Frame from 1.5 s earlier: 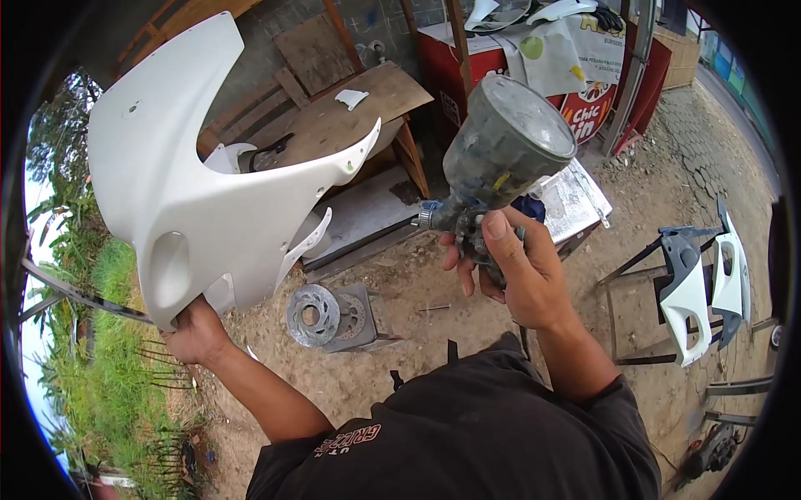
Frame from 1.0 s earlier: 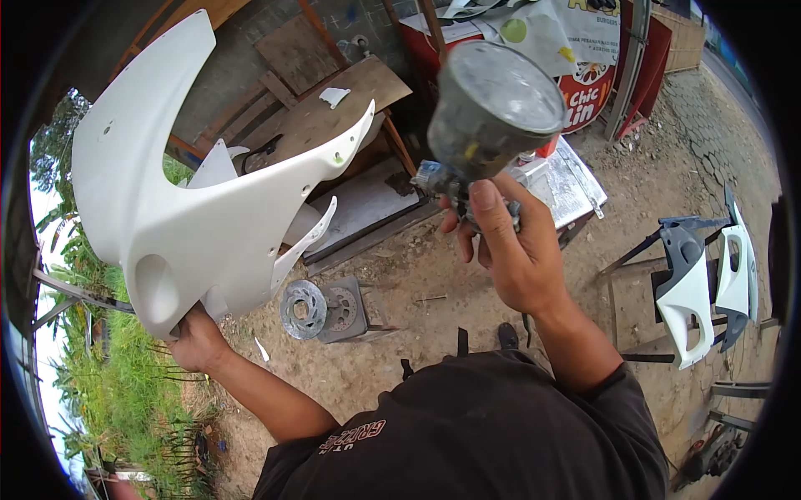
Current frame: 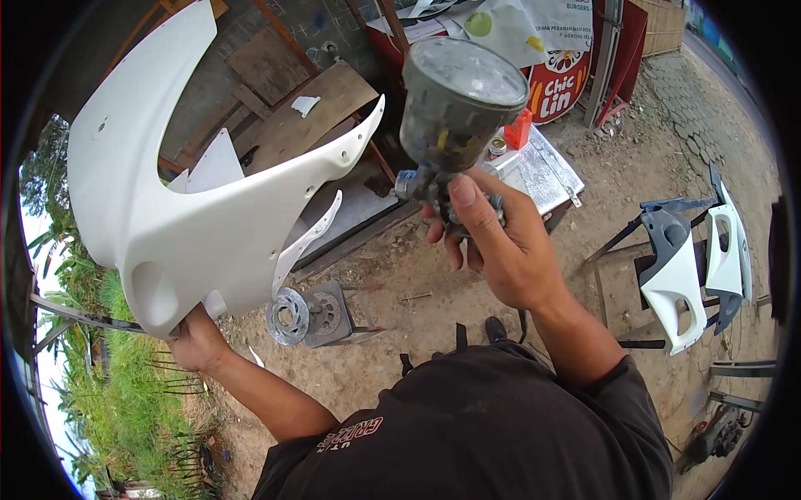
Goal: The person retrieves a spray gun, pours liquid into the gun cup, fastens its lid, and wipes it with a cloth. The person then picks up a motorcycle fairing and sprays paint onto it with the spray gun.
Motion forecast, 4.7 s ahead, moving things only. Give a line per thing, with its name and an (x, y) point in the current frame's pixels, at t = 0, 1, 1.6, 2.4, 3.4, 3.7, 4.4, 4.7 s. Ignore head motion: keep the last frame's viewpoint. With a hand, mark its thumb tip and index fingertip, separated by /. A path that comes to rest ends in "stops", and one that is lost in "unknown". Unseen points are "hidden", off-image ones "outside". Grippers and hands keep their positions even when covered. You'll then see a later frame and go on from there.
white motorcycle front fairing: (175, 219) (176, 218) (178, 215) (180, 214) (181, 215) (181, 215) (205, 197) (192, 200)
spray gun with grey cup: (448, 156) (442, 155) (422, 152) (433, 150) (412, 158) (427, 148) (475, 143) (468, 152)
left hand: (152, 321)/(154, 279) (157, 314)/(159, 277) (157, 310)/(160, 272) (157, 308)/(160, 270) (158, 307)/(163, 270) (158, 308)/(162, 270) (170, 310)/(166, 283) (161, 312)/(157, 291)
right hand: (462, 176)/(432, 203) (450, 176)/(424, 203) (430, 171)/(412, 213) (439, 166)/(418, 196) (421, 177)/(407, 210) (433, 163)/(416, 199) (473, 163)/(449, 176) (468, 177)/(442, 192)

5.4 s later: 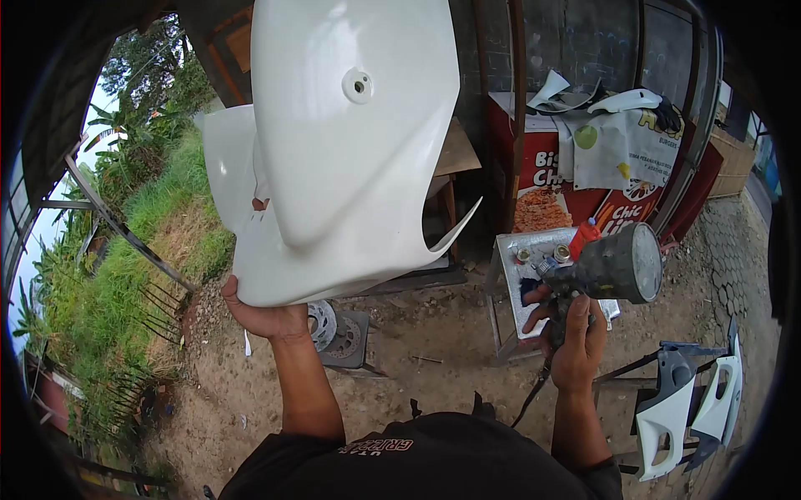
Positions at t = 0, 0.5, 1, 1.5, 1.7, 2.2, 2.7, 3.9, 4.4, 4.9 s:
white motorcycle front fairing: (332, 187) (356, 209) (358, 211) (359, 210) (356, 206) (350, 199) (353, 214) (305, 183) (287, 197) (350, 281)
spray gun with grey cup: (588, 278) (529, 292) (527, 284) (519, 297) (538, 287) (582, 264) (579, 275) (580, 269) (584, 272) (577, 298)
left hand: (230, 284)/(252, 226) (245, 278)/(268, 228) (251, 275)/(271, 228) (256, 277)/(276, 226) (259, 277)/(277, 228) (259, 275)/(277, 237) (259, 279)/(274, 223) (372, 299)/(360, 275) (341, 285)/(330, 214) (270, 277)/(323, 233)
right hand: (581, 298)/(547, 288) (510, 312)/(489, 267) (507, 303)/(484, 287) (501, 313)/(480, 296) (521, 302)/(499, 293) (572, 279)/(538, 272) (575, 291)/(546, 287) (572, 284)/(543, 283) (588, 284)/(551, 284) (580, 307)/(546, 307)

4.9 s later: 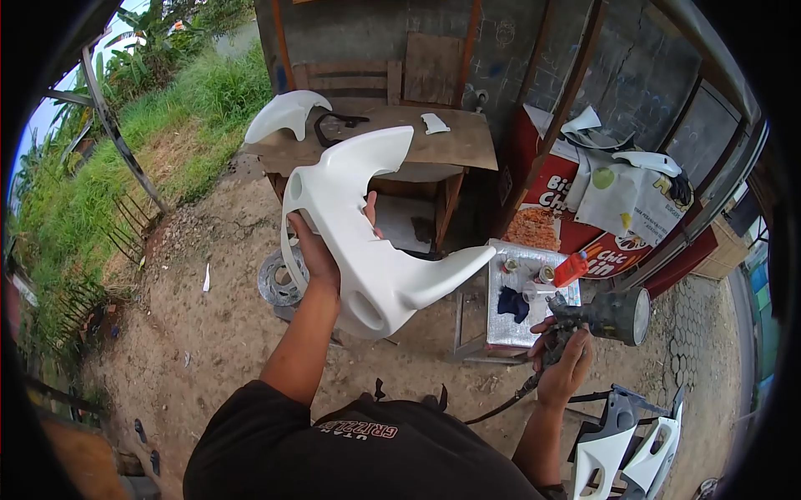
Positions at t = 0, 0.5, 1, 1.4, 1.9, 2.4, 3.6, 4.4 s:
white motorcycle front fairing: (363, 244) (345, 252) (360, 256) (394, 272) (409, 251) (417, 253) (327, 249) (250, 266)
spray gun with grey cup: (586, 321) (562, 320) (540, 322) (544, 328) (555, 323) (586, 301) (532, 247) (439, 282)
left hand: (278, 216)/(347, 185) (300, 217)/(350, 213) (358, 238)/(374, 248) (385, 285)/(390, 285) (411, 285)/(411, 273) (407, 279)/(396, 263) (267, 275)/(283, 242) (232, 280)/(240, 262)
right hand: (589, 330)/(554, 322) (560, 330)/(527, 326) (535, 329)/(508, 328) (538, 336)/(514, 334) (553, 330)/(526, 331) (581, 309)/(554, 309) (525, 261)/(500, 271) (432, 293)/(419, 305)

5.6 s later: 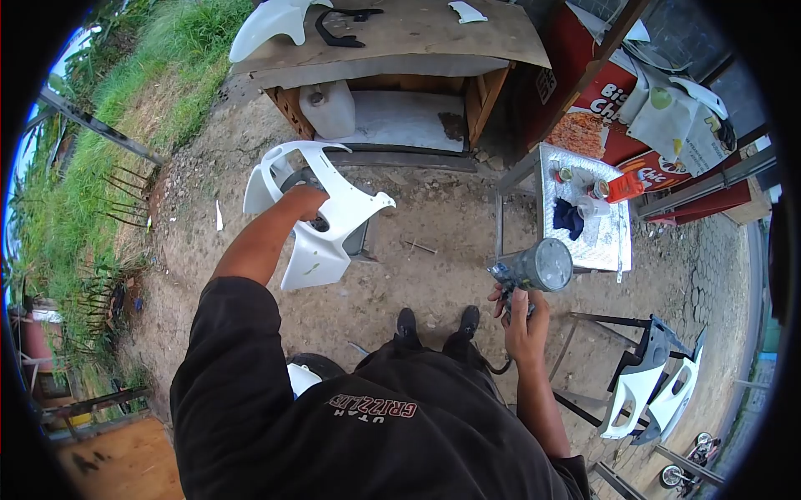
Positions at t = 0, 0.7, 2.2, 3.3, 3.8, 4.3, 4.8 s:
white motorcycle front fairing: (319, 210) (321, 221) (330, 226) (317, 228) (322, 224) (314, 226) (316, 207)
spray gun with grey cup: (526, 275) (511, 268) (496, 262) (477, 242) (487, 251) (489, 257) (492, 261)
left hand: (312, 215)/(322, 202) (313, 214)/(318, 210) (323, 219)/(321, 196) (291, 211)/(278, 241) (285, 223)/(287, 225) (275, 212)/(271, 214) (286, 183)/(275, 176)
right hand: (519, 286)/(501, 286) (503, 280)/(487, 283) (486, 275)/(475, 280) (469, 257)/(457, 264) (478, 264)/(466, 272) (481, 269)/(470, 276) (487, 273)/(474, 281)

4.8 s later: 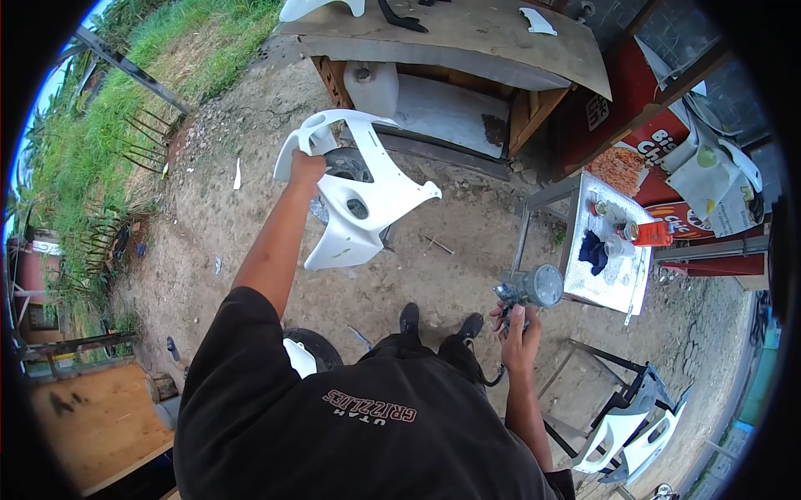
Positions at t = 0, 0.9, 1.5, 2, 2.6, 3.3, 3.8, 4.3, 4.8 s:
white motorcycle front fairing: (348, 190) (342, 190) (340, 198) (336, 203) (341, 206) (326, 194) (321, 196) stops
spray gun with grey cup: (526, 291) (536, 297) (530, 309) (510, 308) (491, 256) (451, 235) (434, 239) (432, 234) (432, 230)
left hand: (321, 160)/(310, 150) (356, 167)/(321, 146) (337, 195)/(323, 178) (302, 268)/(291, 249) (300, 270)/(288, 257) (290, 265)/(277, 263) (295, 265)/(281, 265) (300, 268)/(287, 268) (302, 269)/(290, 269)
right hand: (519, 303)/(502, 305) (528, 310)/(510, 311) (521, 317)/(507, 313) (499, 317)/(487, 314) (488, 265)/(478, 272) (449, 242)/(440, 251) (435, 248)/(425, 259) (433, 242)/(424, 254) (431, 239)/(425, 249)

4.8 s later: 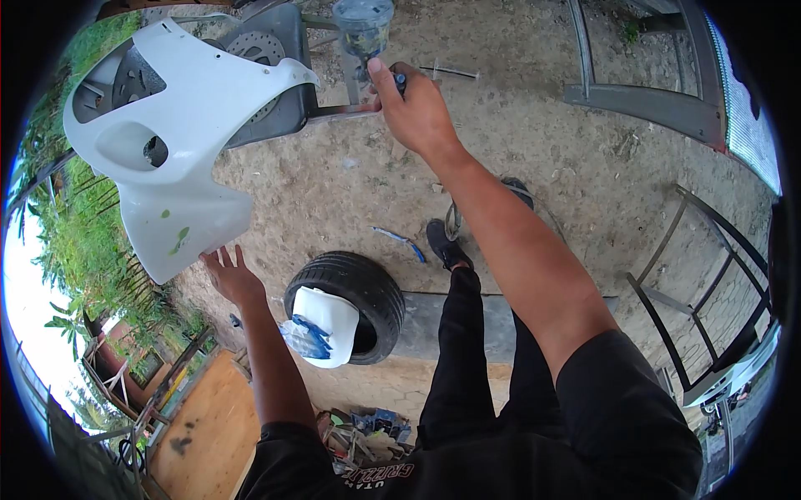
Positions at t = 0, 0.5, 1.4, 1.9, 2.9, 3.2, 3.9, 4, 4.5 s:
spray gun with grey cup: (367, 47) (350, 51) (339, 35) (340, 30) (328, 33) (338, 37) (353, 38) stops
left hand: (200, 256)/(204, 250) (204, 253)/(208, 251) (208, 249)/(211, 247) (202, 243)/(207, 242) (202, 240)/(205, 240) (202, 239)/(205, 239) (204, 239)/(207, 240) (204, 240)/(208, 240) (212, 246)/(217, 244)
right hand: (370, 66)/(381, 93) (353, 69)/(362, 104) (345, 51)/(354, 90) (350, 49)/(364, 88) (336, 54)/(354, 94) (347, 59)/(368, 87) (361, 59)/(377, 84) (362, 63)/(378, 88) (365, 57)/(379, 82)

